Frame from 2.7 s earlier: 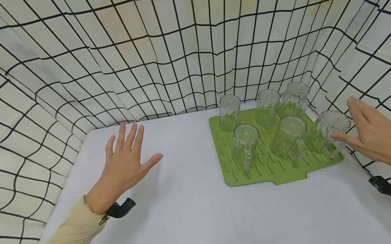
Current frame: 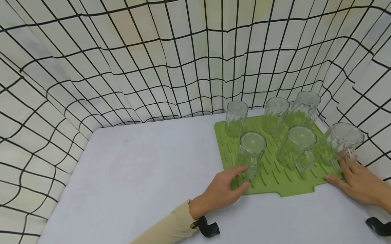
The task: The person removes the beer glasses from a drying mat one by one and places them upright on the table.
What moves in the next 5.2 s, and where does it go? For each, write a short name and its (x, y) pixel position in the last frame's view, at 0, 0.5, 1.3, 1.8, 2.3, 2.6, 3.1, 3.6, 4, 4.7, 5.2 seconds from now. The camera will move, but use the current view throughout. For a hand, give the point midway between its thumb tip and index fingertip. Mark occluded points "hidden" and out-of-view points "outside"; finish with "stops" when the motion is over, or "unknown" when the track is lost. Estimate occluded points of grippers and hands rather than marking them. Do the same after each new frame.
clear glass beer mug: (250, 153) (250, 153) (250, 153) (250, 154) (248, 153) (246, 152) (243, 147) (239, 141) (240, 135) (235, 123) (235, 124)
left hand: (241, 175) (245, 176) (248, 174) (248, 174) (247, 174) (246, 173) (244, 169) (243, 163) (238, 158) (223, 148) (219, 152)
right hand: (325, 163) (325, 162) (324, 163) (324, 163) (324, 164) (327, 165) (331, 167) (348, 158) (367, 138) (331, 114) (294, 109)

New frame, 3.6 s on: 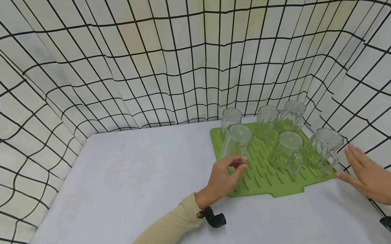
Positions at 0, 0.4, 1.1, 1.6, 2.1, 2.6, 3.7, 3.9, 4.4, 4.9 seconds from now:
clear glass beer mug: (236, 143) (236, 137) (232, 126) (232, 127) (224, 130) (224, 132) (222, 133) (222, 132) (225, 126) (227, 120)
left hand: (239, 163) (235, 159) (222, 149) (218, 153) (214, 154) (216, 156) (214, 157) (215, 155) (217, 148) (201, 138)
right hand: (331, 159) (346, 139) (315, 117) (283, 113) (250, 128) (235, 132) (232, 134) (232, 133) (234, 128) (238, 122)

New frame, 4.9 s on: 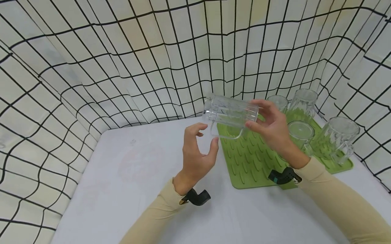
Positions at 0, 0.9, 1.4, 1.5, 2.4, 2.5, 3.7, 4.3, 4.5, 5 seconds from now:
clear glass beer mug: (230, 113) (233, 108) (235, 108) (235, 108) (230, 110) (229, 110) (217, 120) (208, 121) stops
left hand: (204, 132) (213, 128) (214, 127) (213, 127) (211, 129) (211, 130) (211, 141) (205, 142) stops
right hand: (242, 115) (244, 111) (244, 111) (244, 111) (241, 115) (242, 113) (290, 102) (325, 105) (331, 107) (341, 122)

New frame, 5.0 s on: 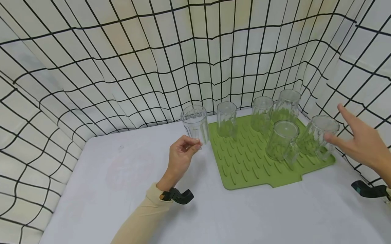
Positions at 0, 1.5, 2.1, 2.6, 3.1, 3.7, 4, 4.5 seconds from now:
left hand: (193, 145) (191, 140) (193, 140) (193, 138) (193, 135) (193, 133) (194, 133) (184, 127)
right hand: (322, 120) (314, 150) (310, 155) stops

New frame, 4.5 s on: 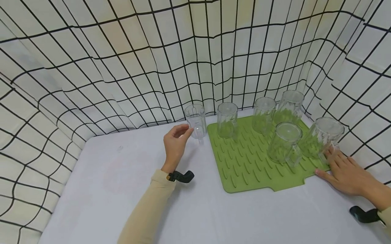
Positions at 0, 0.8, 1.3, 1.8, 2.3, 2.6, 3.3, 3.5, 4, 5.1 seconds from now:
left hand: (184, 127) (210, 131) (232, 141) (252, 154) (270, 163) (279, 161) (289, 162) (291, 162) (291, 161) (289, 168)

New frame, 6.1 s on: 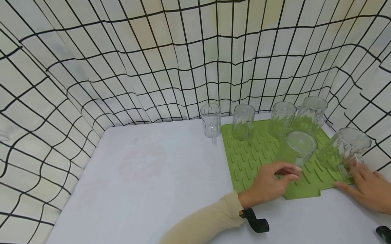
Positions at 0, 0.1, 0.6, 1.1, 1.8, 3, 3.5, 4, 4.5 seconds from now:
clear glass beer mug: (295, 151) (292, 149) (280, 142) (276, 138) (263, 132) (250, 131) (246, 132) stops
left hand: (290, 173) (287, 172) (273, 164) (264, 160) (251, 154) (234, 154) (233, 155) stops
right hand: (334, 169) (336, 168) (346, 166) unknown

